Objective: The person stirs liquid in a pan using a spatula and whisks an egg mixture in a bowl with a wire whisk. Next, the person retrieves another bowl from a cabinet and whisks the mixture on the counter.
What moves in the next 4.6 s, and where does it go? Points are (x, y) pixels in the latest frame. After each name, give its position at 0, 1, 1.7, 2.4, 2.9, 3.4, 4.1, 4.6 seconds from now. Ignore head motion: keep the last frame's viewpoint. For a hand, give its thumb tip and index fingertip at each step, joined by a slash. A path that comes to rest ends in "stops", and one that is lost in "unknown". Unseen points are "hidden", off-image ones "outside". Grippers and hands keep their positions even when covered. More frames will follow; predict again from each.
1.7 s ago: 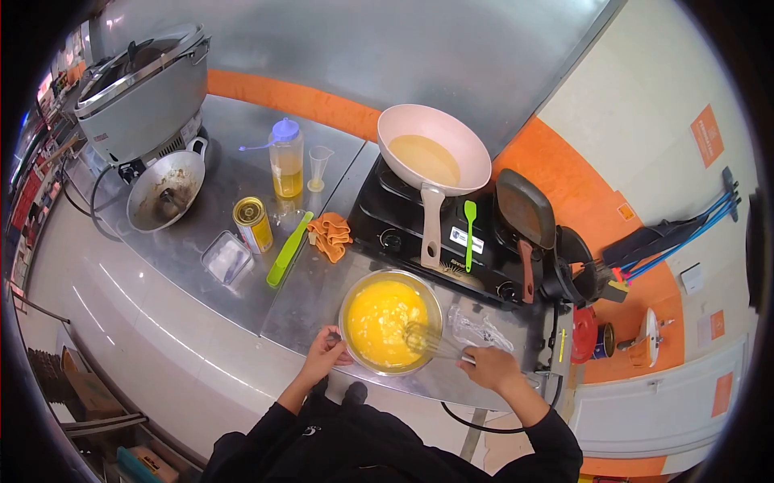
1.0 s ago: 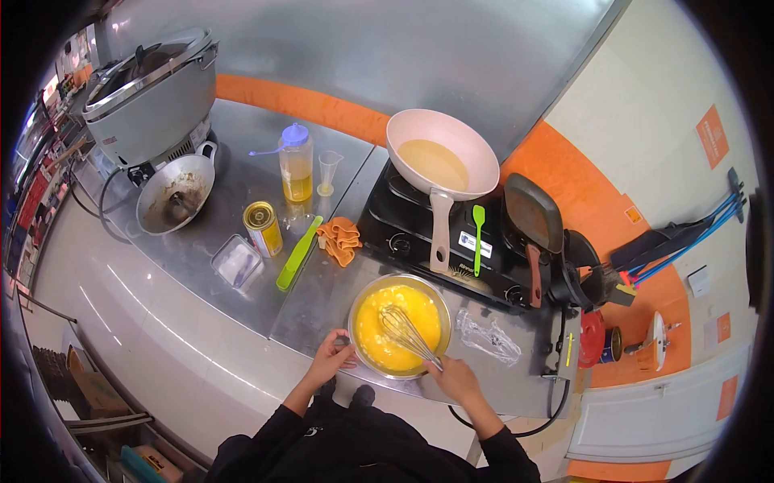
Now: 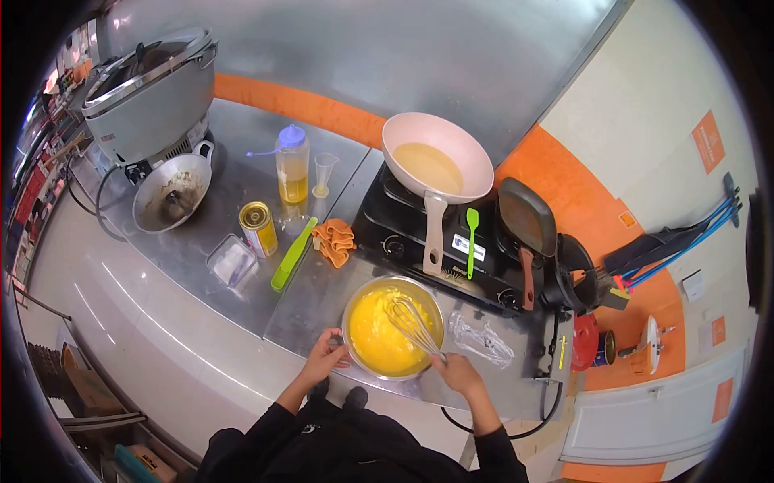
wire whisk: (418, 331) (419, 338) (421, 333) (432, 331) (405, 360) (407, 346) (414, 336) (416, 334)
right hand: (431, 359)/(442, 366) (434, 359)/(448, 370) (435, 357)/(449, 370) (441, 352)/(454, 369) (425, 383)/(444, 388) (417, 374)/(437, 381) (422, 359)/(438, 366) (429, 356)/(445, 362)

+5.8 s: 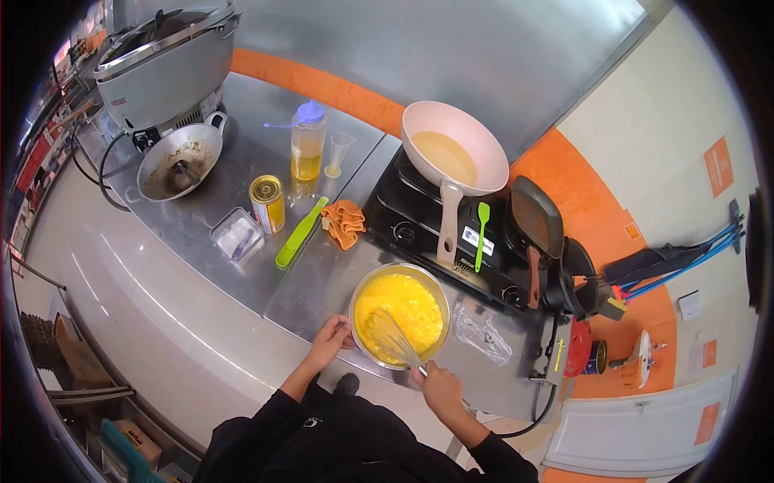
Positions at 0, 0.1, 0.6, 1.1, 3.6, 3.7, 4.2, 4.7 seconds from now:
wire whisk: (400, 344) (409, 336) (413, 328) (415, 324) hidden hidden hidden hidden
right hand: (416, 368)/(433, 371) (417, 365)/(434, 369) (420, 354)/(436, 359) (423, 349)/(438, 354) unknown

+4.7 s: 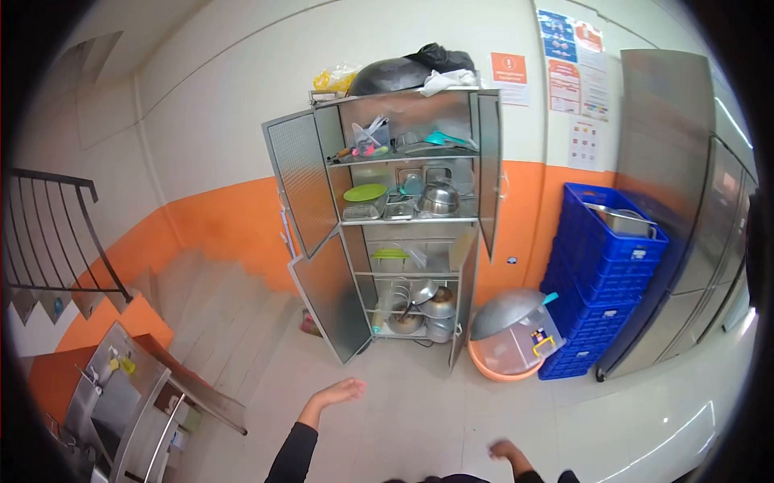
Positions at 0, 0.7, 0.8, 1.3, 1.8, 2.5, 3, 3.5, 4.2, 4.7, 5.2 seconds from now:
smaller steel bowl: (439, 197) (439, 197) (439, 197) (439, 197) (439, 197) (439, 197) (439, 197) (439, 197) (439, 197) (435, 187) (435, 182)
left hand: (357, 385)/(360, 383) (417, 210)/(419, 210) (420, 205)/(420, 205) (418, 202)/(419, 203) (418, 201)/(419, 203) (419, 199)/(421, 202) (419, 201)/(422, 205) (419, 199)/(422, 203) (417, 195)/(421, 197) (422, 194)/(417, 186) (432, 196)/(415, 176)
right hand: (486, 456)/(491, 456) (440, 214)/(438, 213) (443, 211)/(441, 212) (445, 212)/(444, 214) (445, 212)/(443, 213) (444, 211)/(442, 211) (444, 210)/(442, 211) (444, 210)/(442, 210) (443, 205)/(442, 205) (442, 185)/(442, 186) (443, 179)/(443, 178)

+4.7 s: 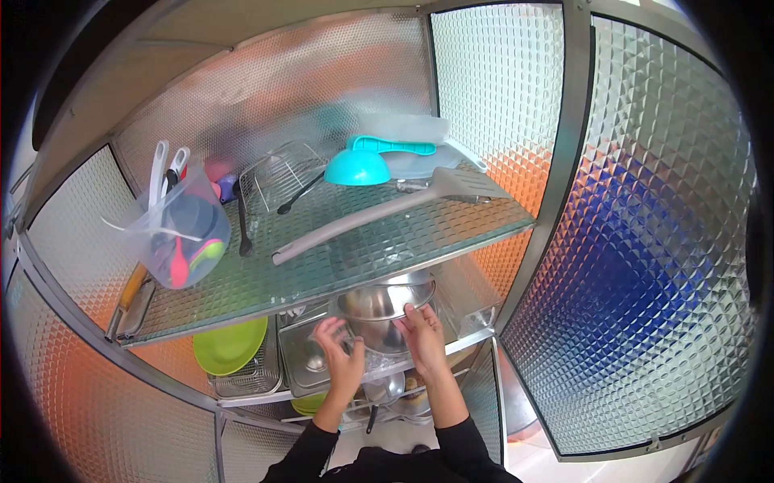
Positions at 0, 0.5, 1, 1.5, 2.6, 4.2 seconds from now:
smaller steel bowl: (385, 293) (389, 296) (411, 328) (466, 475) hidden hidden
left hand: (362, 340)/(341, 317) (392, 341)/(330, 307) (386, 342)/(343, 295) (388, 345)/(361, 321) unknown
right hand: (411, 307)/(410, 307) (424, 310)/(417, 298) (458, 361)/(450, 348) outside unknown

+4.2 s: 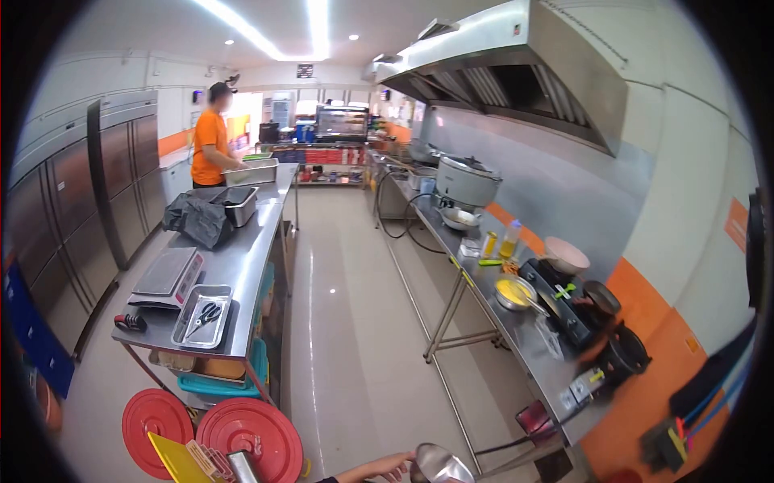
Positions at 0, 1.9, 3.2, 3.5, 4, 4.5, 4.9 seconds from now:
large steel mixing bowl with egg mixture: (515, 293) (515, 293) (498, 283) (496, 287) (494, 287) (500, 278) (511, 276)
wire whisk: (530, 302) (530, 302) (530, 302) (500, 295) (497, 292) (504, 284) (518, 287)
smaller steel bowl: (441, 466) (540, 365) (530, 330) stops
left hand: (412, 439)/(410, 451) (493, 268)/(492, 266) (490, 260)/(491, 263) (488, 264)/(489, 268) (478, 270)/(481, 274) (484, 260)/(486, 265) (497, 258)/(500, 262)
right hand: (429, 479)/(440, 477) (529, 314)/(527, 311) (522, 275)/(526, 278) (510, 272)/(512, 286) (507, 270)/(510, 280) (514, 260)/(517, 272) (528, 263)/(531, 275)

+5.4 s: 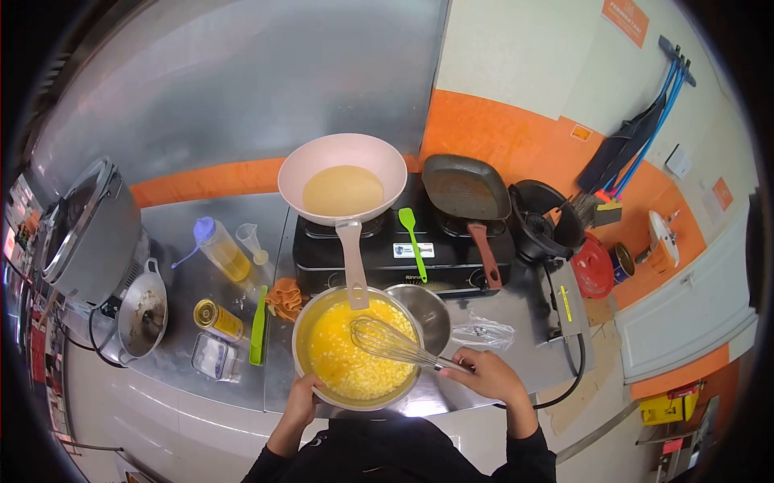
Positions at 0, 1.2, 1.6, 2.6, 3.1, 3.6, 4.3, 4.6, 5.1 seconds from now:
large steel mixing bowl with egg mixture: (358, 348) (367, 333) (372, 332) (369, 338) (372, 338) (376, 336) (369, 341) (358, 346) (323, 375)
wire whisk: (409, 349) (448, 346) (440, 366) (485, 314) (476, 328) (466, 337) (461, 344) (438, 363) (381, 374)
left hand: (319, 379)/(327, 369) (331, 364)/(335, 355) (333, 364)/(336, 350) (326, 369)/(334, 360) (327, 369)/(334, 358) (331, 365)/(338, 357) (322, 369)/(328, 360) (311, 376)/(315, 367) (291, 413)/(285, 402)
right hand: (444, 374)/(456, 368) (479, 378)/(490, 366) (474, 388)/(483, 375) (512, 357)/(527, 342) (504, 367)/(500, 373) (497, 371)/(490, 387) (486, 383)/(489, 385) (466, 395)/(469, 389) (417, 400)/(422, 383)

